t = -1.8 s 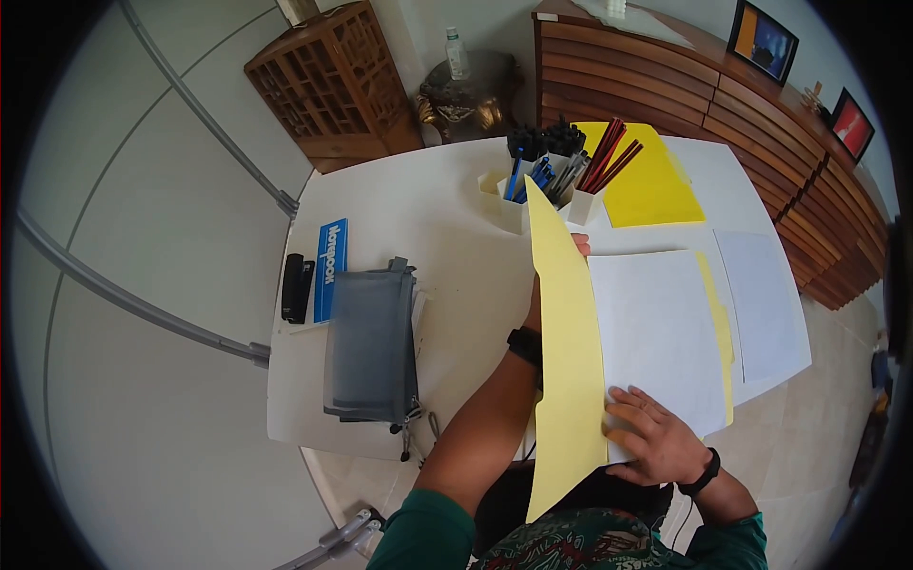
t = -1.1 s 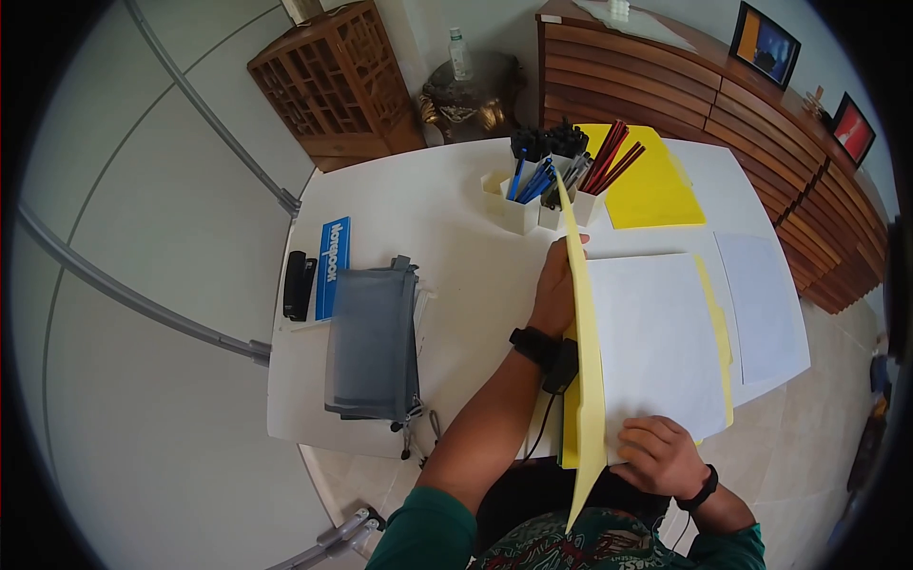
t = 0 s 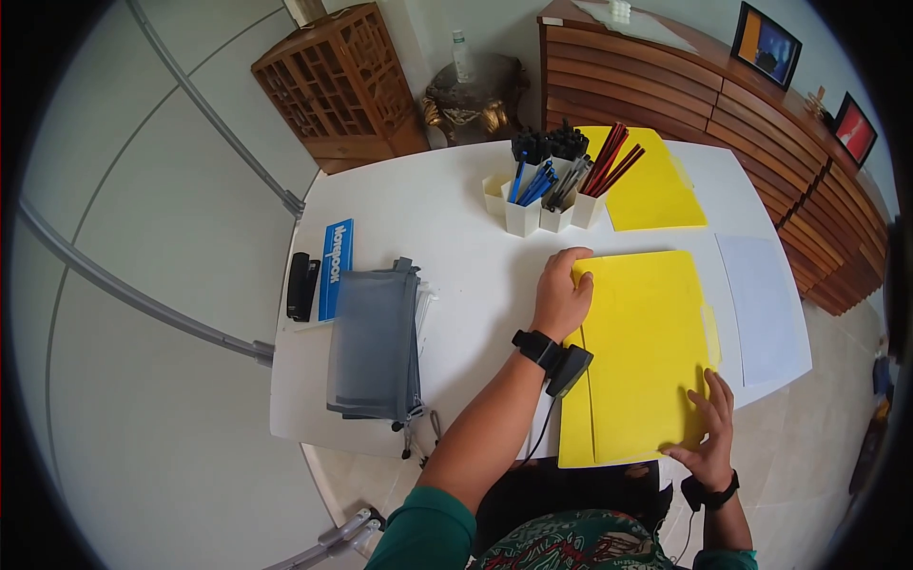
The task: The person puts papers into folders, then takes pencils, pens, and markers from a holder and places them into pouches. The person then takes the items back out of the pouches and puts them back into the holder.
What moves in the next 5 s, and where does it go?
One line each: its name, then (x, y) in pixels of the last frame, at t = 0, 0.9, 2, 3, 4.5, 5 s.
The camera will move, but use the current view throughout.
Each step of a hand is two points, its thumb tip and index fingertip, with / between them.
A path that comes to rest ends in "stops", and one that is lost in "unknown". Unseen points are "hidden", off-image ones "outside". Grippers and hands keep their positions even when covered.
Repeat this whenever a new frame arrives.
yellow folder: (639, 356) (629, 360) (628, 359) (589, 437) hidden hidden
yellow folder: (652, 182) (652, 182) (643, 179) (653, 352) (601, 358) (649, 353)
white paper sheet: (762, 308) (762, 308) (762, 308) (762, 308) (662, 351) hidden
left hand: (585, 275)/(586, 255) (592, 282)/(593, 261) (594, 284)/(595, 264) (585, 269)/(581, 227) (570, 254)/(579, 260) (577, 264)/(586, 262)
right hand: (660, 455)/(693, 394) (657, 464)/(681, 402) (660, 226)/(657, 224) (650, 449)/(631, 460) (625, 453)/(621, 441) (612, 469)/(605, 442)

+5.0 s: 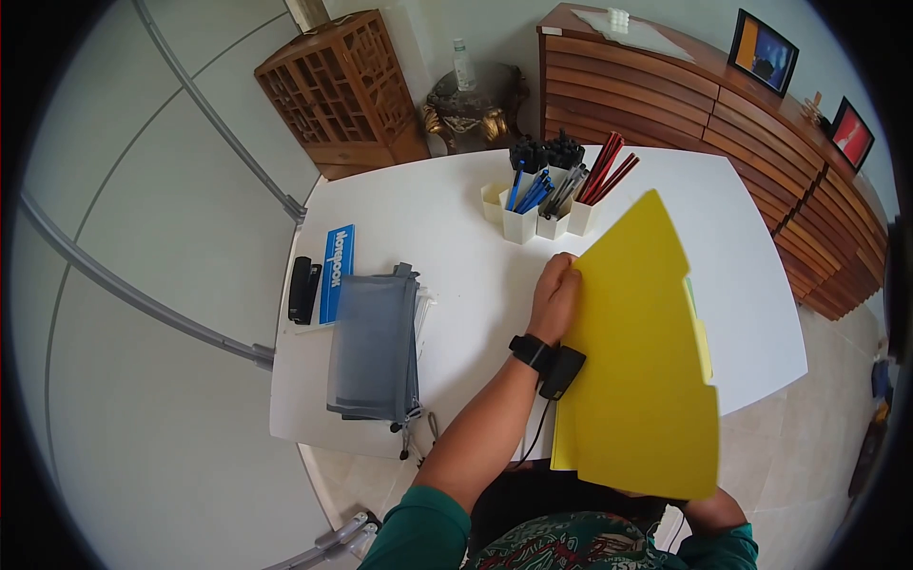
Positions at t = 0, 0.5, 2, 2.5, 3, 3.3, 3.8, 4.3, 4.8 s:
stack of folders: (627, 370) (631, 372) (639, 404) (649, 411) (699, 340) (707, 364) (700, 346) (709, 344) (713, 346)
left hand: (573, 271)/(581, 269) (584, 280)/(583, 263) (608, 318)/(614, 301) (610, 348)/(600, 308) (640, 391)/(620, 343) (626, 397)/(616, 361) (634, 393)/(603, 342) (703, 376)/(657, 293) (723, 367)/(744, 325)
right hand: (607, 471)/(600, 444) (600, 474)/(588, 459) (703, 447)/(686, 428) (682, 465)/(683, 439) (713, 401)/(720, 364) (698, 376)/(697, 355) (700, 378)/(705, 349) stops

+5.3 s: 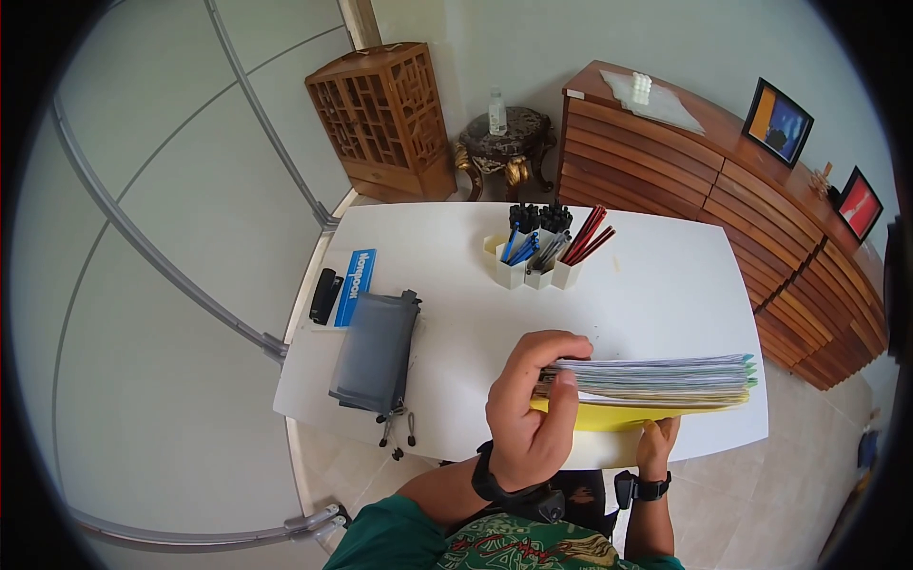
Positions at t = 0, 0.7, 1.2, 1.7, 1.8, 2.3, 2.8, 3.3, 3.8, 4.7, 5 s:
stack of folders: (642, 389) (639, 383) (639, 390) (635, 394) (632, 393) (634, 390) (644, 387) (613, 364) (622, 408) (698, 301) (684, 270)
left hand: (579, 374)/(582, 341) (569, 372)/(581, 351) (570, 391)/(580, 363) (551, 424)/(540, 399) (549, 420)/(537, 397) (543, 419)/(536, 402) (538, 418)/(528, 397) (531, 432)/(521, 413) (561, 459)/(565, 441) (454, 432)/(456, 420) (418, 427)/(415, 412)
right hand: (645, 424)/(666, 391) (656, 417)/(682, 381) (656, 419)/(685, 384) (631, 426)/(647, 400) (630, 426)/(646, 401) (623, 421)/(636, 399) (619, 422)/(636, 399) (620, 443)/(633, 419) (635, 473)/(634, 457) (727, 346)/(726, 338) (715, 299)/(716, 296)

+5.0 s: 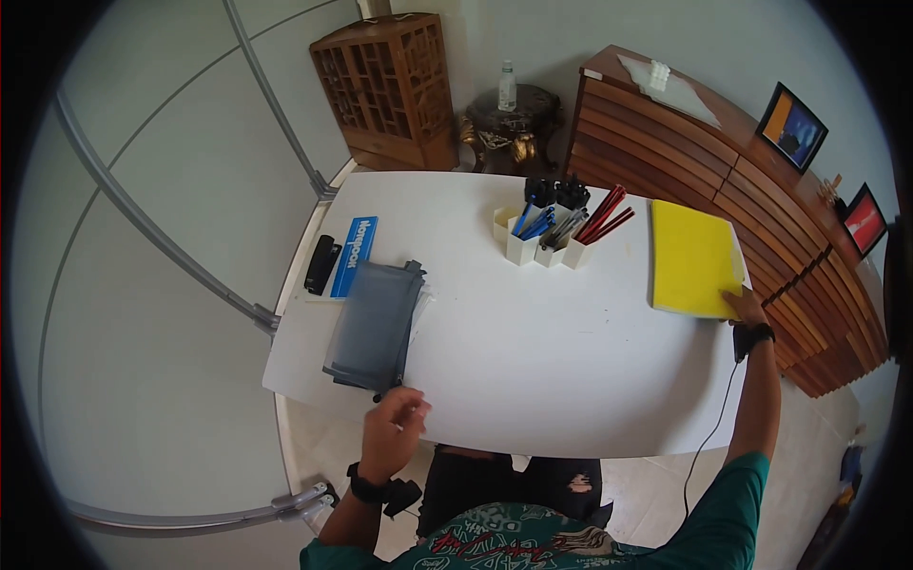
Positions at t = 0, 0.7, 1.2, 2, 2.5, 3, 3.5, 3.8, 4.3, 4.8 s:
gray mesh zipper pouch: (374, 323) (385, 328) (536, 359) (557, 352) (558, 352) (556, 344) (557, 353) (552, 348) (561, 314) (578, 327)
bunch of red pencils: (603, 217) (603, 217) (603, 217) (603, 217) (602, 218) (650, 297) (584, 343) (578, 340) (596, 323) (598, 341)
left hand: (419, 409)/(417, 393) (355, 339)/(339, 326) (505, 362)/(503, 366) (555, 351)/(572, 338) (556, 351)/(561, 340) (554, 340)/(561, 332) (566, 336)/(570, 313) (549, 314)/(526, 281) (542, 306)/(550, 295) (560, 319)/(573, 300)
right hand: (724, 293)/(724, 290) (723, 341)/(738, 326) (579, 375)/(572, 356) (592, 350)/(594, 340) (595, 202)/(599, 209) (673, 271)/(670, 276) (586, 324)/(583, 328) (583, 320)/(580, 322) (610, 307)/(606, 309) (619, 316)/(598, 318)

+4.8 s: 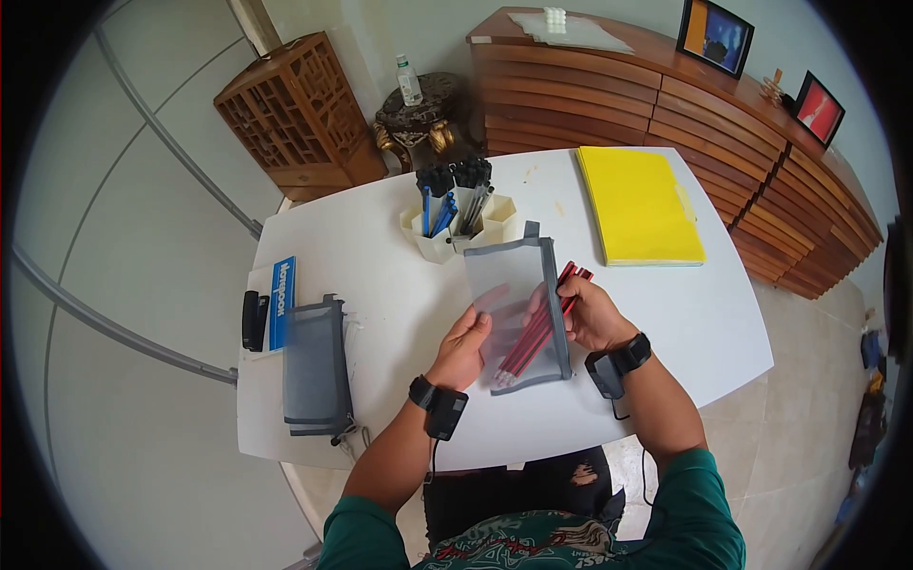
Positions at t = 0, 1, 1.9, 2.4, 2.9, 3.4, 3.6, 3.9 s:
gray mesh zipper pouch: (518, 313) (520, 333) (507, 338) (516, 324) (497, 343) (396, 416) (294, 274) (337, 249)
bunch of red pencils: (542, 325) (512, 336) (481, 342) (496, 315) (476, 346) (413, 438) (357, 330) (324, 247)
left hand: (489, 313)/(501, 287) (517, 345)/(526, 305) (507, 338)/(503, 313) (543, 392)/(532, 365) (526, 398)/(509, 397) (349, 409)/(339, 421) (292, 284)/(284, 300) (340, 277)/(328, 282)
right hand: (557, 291)/(533, 300) (527, 309)/(519, 312) (531, 351)/(525, 341) (535, 344)/(525, 337) (536, 365)/(545, 379) (531, 326)/(523, 325) stops

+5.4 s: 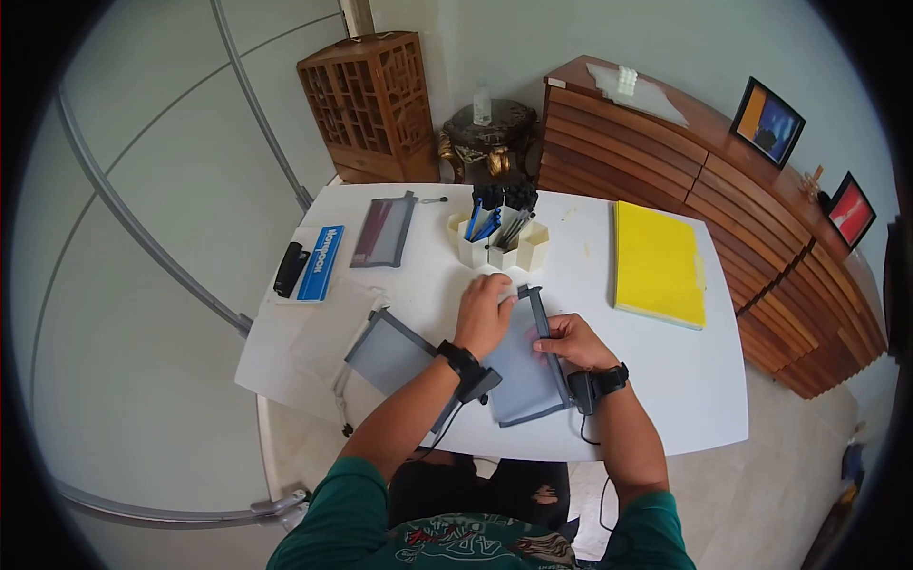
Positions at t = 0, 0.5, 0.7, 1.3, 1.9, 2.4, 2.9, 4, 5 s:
gray mesh zipper pouch: (522, 359) (510, 345) (510, 344) (513, 354) (520, 357) (505, 352) (468, 345) (432, 353) (438, 350)
gray mesh zipper pouch: (399, 363) (364, 365) (371, 373) (322, 333) stops
white translucent zipper pouch: (331, 335) (331, 335) (331, 335) (355, 346) stops
left hand: (513, 297)/(512, 289) (445, 380)/(455, 343) (412, 428)/(416, 388) (295, 377)/(300, 373) (452, 365)/(471, 348) (527, 352)/(545, 331) (513, 345)/(513, 339) stops
right hand: (535, 347)/(528, 337) (538, 342)/(537, 331) (539, 344)/(536, 333) (539, 345)/(536, 334) (550, 351)/(536, 329) (544, 342)/(542, 334) (556, 329)/(557, 317) (512, 211)/(531, 209) (495, 210)/(511, 211)

